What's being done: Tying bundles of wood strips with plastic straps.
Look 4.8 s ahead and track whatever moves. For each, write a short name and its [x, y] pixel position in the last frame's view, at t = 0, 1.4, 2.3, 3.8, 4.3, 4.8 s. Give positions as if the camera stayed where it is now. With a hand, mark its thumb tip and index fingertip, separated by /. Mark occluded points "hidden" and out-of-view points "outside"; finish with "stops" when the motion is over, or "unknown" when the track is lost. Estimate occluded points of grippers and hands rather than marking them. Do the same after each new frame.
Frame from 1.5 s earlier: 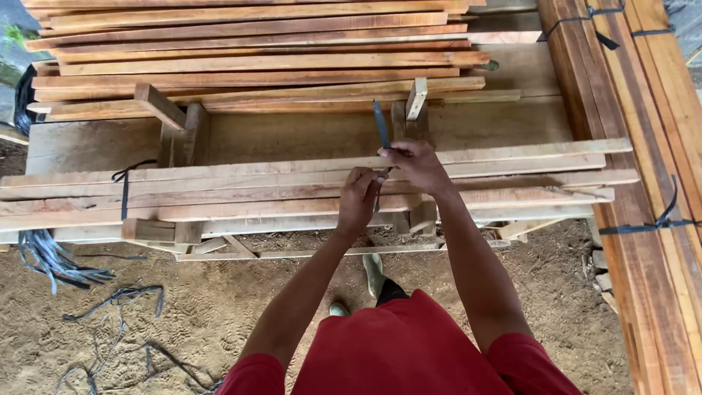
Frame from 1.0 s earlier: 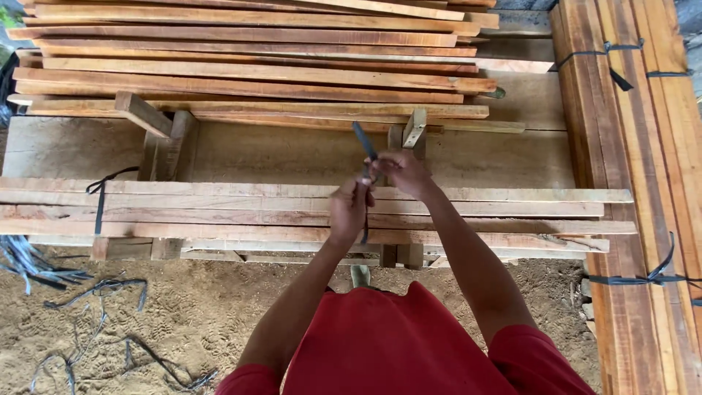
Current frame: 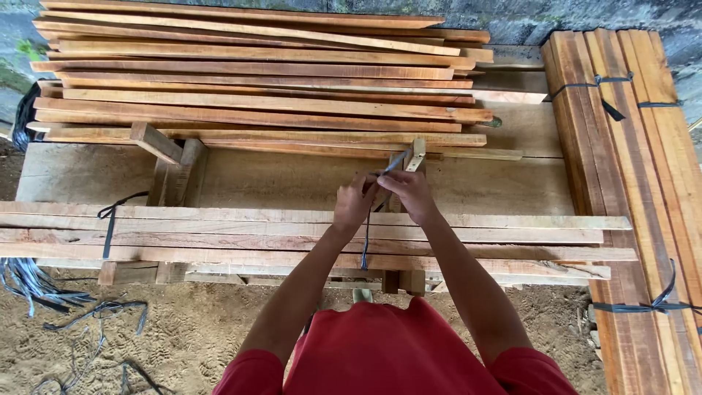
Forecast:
left hand: [380, 183]/[375, 185] [342, 206]/[346, 208] [356, 188]/[359, 194] [369, 188]/[368, 180] [375, 207]/[372, 213] [360, 202]/[362, 204]
right hand: [376, 183]/[378, 177] [404, 183]/[404, 181] [367, 189]/[390, 204] [380, 175]/[378, 179] [356, 177]/[359, 181] [350, 186]/[345, 192]

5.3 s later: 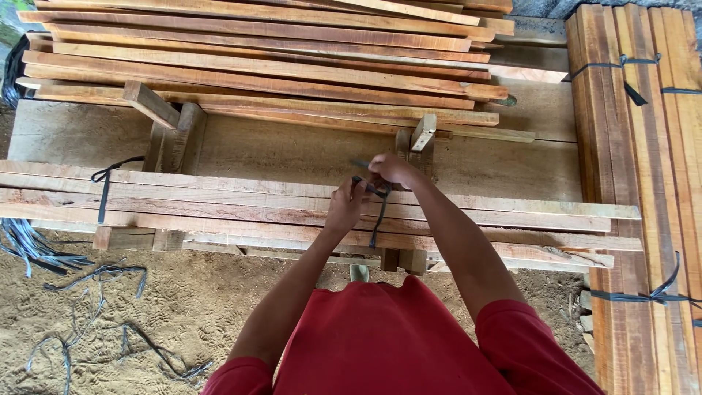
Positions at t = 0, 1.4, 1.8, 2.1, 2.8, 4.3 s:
dark plastic strap: [383, 197] [375, 198] [374, 194] [375, 196] [379, 197] [370, 207]
left hand: [368, 181]/[369, 188] [353, 197]/[362, 205] [367, 218]/[352, 188] [374, 211]/[351, 187] [376, 186]/[381, 191] [357, 194]/[369, 215]
right hand: [368, 169]/[366, 172] [357, 154]/[363, 155] [372, 151]/[368, 165] [384, 150]/[382, 158] [381, 153]/[383, 159] [360, 171]/[363, 179]

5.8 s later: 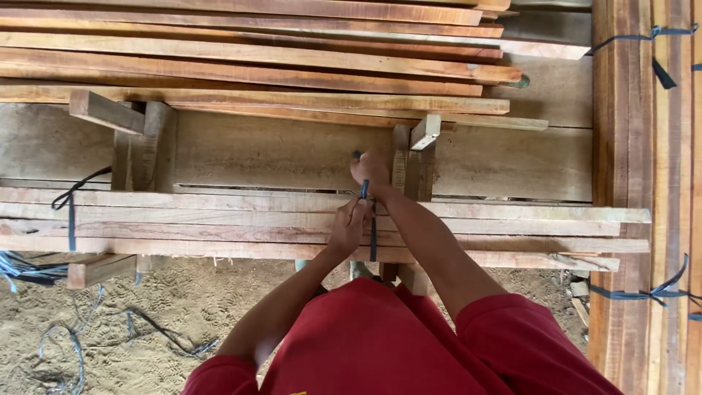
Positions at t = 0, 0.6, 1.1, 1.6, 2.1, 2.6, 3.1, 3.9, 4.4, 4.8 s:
left hand: [359, 194]/[366, 220] [367, 188]/[371, 213] [368, 158]/[371, 181] [368, 154]/[378, 173] [366, 187]/[361, 193] [376, 180]/[376, 188] [381, 191]/[377, 185] [374, 188]/[374, 185] [370, 195]/[359, 183] [376, 192]/[358, 189]
right hand: [352, 163]/[363, 167] [365, 134]/[367, 153] [395, 188]/[400, 215] [382, 210]/[378, 201] [380, 209]/[376, 194] [390, 191]/[389, 209] [361, 151]/[354, 160] [378, 192]/[374, 184] [375, 190]/[381, 197] [374, 190]/[375, 197]

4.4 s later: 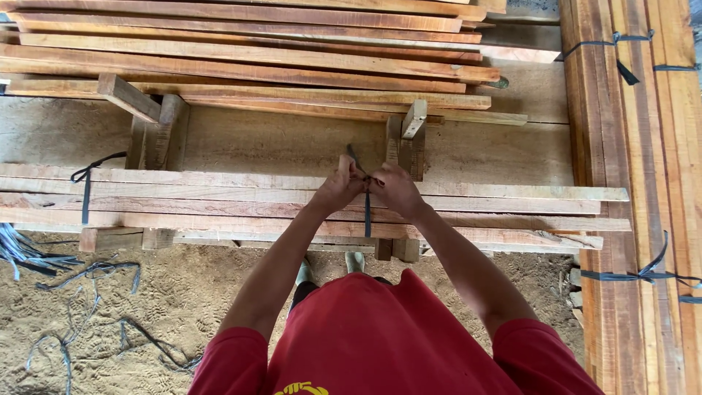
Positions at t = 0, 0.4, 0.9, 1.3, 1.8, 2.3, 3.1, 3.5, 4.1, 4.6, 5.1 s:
dark plastic strap: [367, 191] [364, 190] [363, 191] [371, 191] [371, 191] [367, 187] [369, 186] [367, 190] [367, 176] [348, 207] [348, 207]
left hand: [365, 184]/[355, 172] [371, 181]/[354, 179] [368, 180]/[359, 176] [371, 183]/[368, 179] [371, 180]/[363, 181] [371, 185]/[363, 195] [372, 183]/[362, 190] [368, 185]/[361, 194] [372, 186]/[364, 198] [328, 188]/[315, 174] [223, 180]/[206, 167]
right hand: [370, 178]/[376, 186] [369, 177]/[370, 183] [370, 172]/[376, 182] [374, 169]/[377, 175] [365, 157]/[384, 181] [356, 157]/[367, 157] [369, 151]/[372, 157] [370, 151]/[374, 154] [364, 158]/[364, 159] [361, 157]/[364, 160] [314, 185]/[320, 168]

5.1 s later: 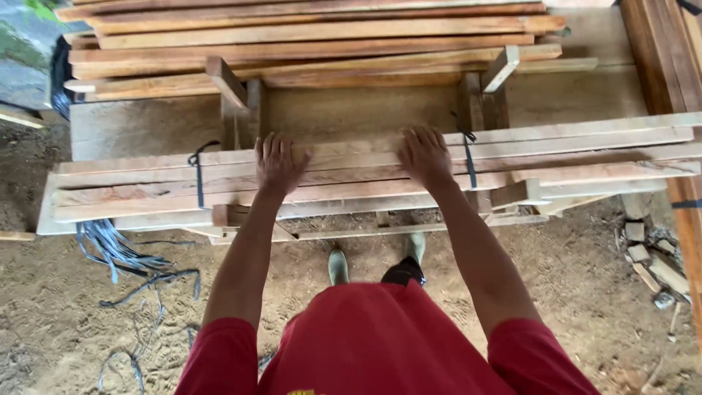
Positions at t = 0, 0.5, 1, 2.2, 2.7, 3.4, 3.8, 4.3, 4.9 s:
bundle of pale wood strips: [351, 171] [352, 174] [350, 168] [351, 129] [352, 135] [352, 135] [353, 138] [354, 154] [344, 135]
left hand: [308, 153]/[292, 143] [312, 191]/[289, 155] [321, 181]/[344, 156] [262, 150]/[264, 115] [330, 153]/[328, 111] [329, 154]/[320, 117] [328, 156]/[323, 117] [330, 171]/[323, 134] [317, 177]/[309, 122]
right hand: [399, 147]/[403, 130] [393, 201]/[415, 158] [406, 186]/[388, 151] [454, 149]/[457, 98] [387, 150]/[391, 105] [387, 146]/[397, 110] [389, 151]/[399, 116] [387, 167]/[397, 130] [388, 170]/[392, 110]

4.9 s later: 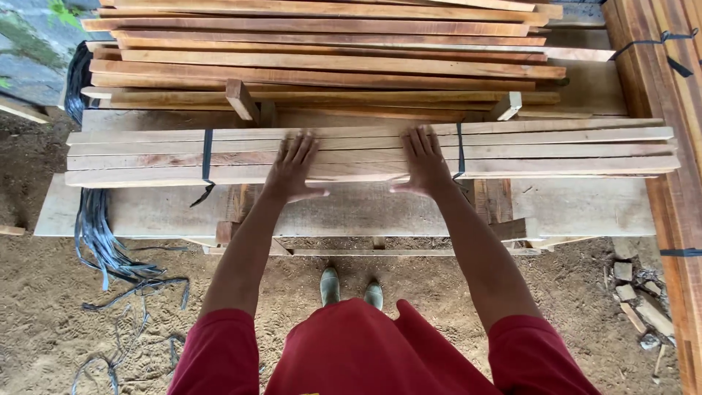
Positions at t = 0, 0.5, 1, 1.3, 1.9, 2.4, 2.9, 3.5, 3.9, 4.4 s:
bundle of pale wood strips: [353, 155] [352, 147] [355, 143] [354, 149] [350, 146] [353, 145] [355, 147] [364, 153] [366, 155] [369, 154]
left hand: [323, 194]/[319, 140] [303, 176]/[316, 134] [326, 170]/[326, 121] [344, 178]/[360, 133] [277, 173]/[281, 128] [280, 176]/[284, 123] [312, 175]/[303, 127] [455, 189]/[459, 132] [504, 189]/[524, 140] [498, 186]/[524, 143]
right hand: [393, 191]/[400, 134] [400, 177]/[399, 127] [379, 173]/[394, 120] [370, 179]/[367, 132] [401, 173]/[411, 128] [405, 174]/[414, 124] [433, 182]/[425, 133] [552, 186]/[570, 130] [565, 192]/[557, 134] [569, 187]/[557, 133]

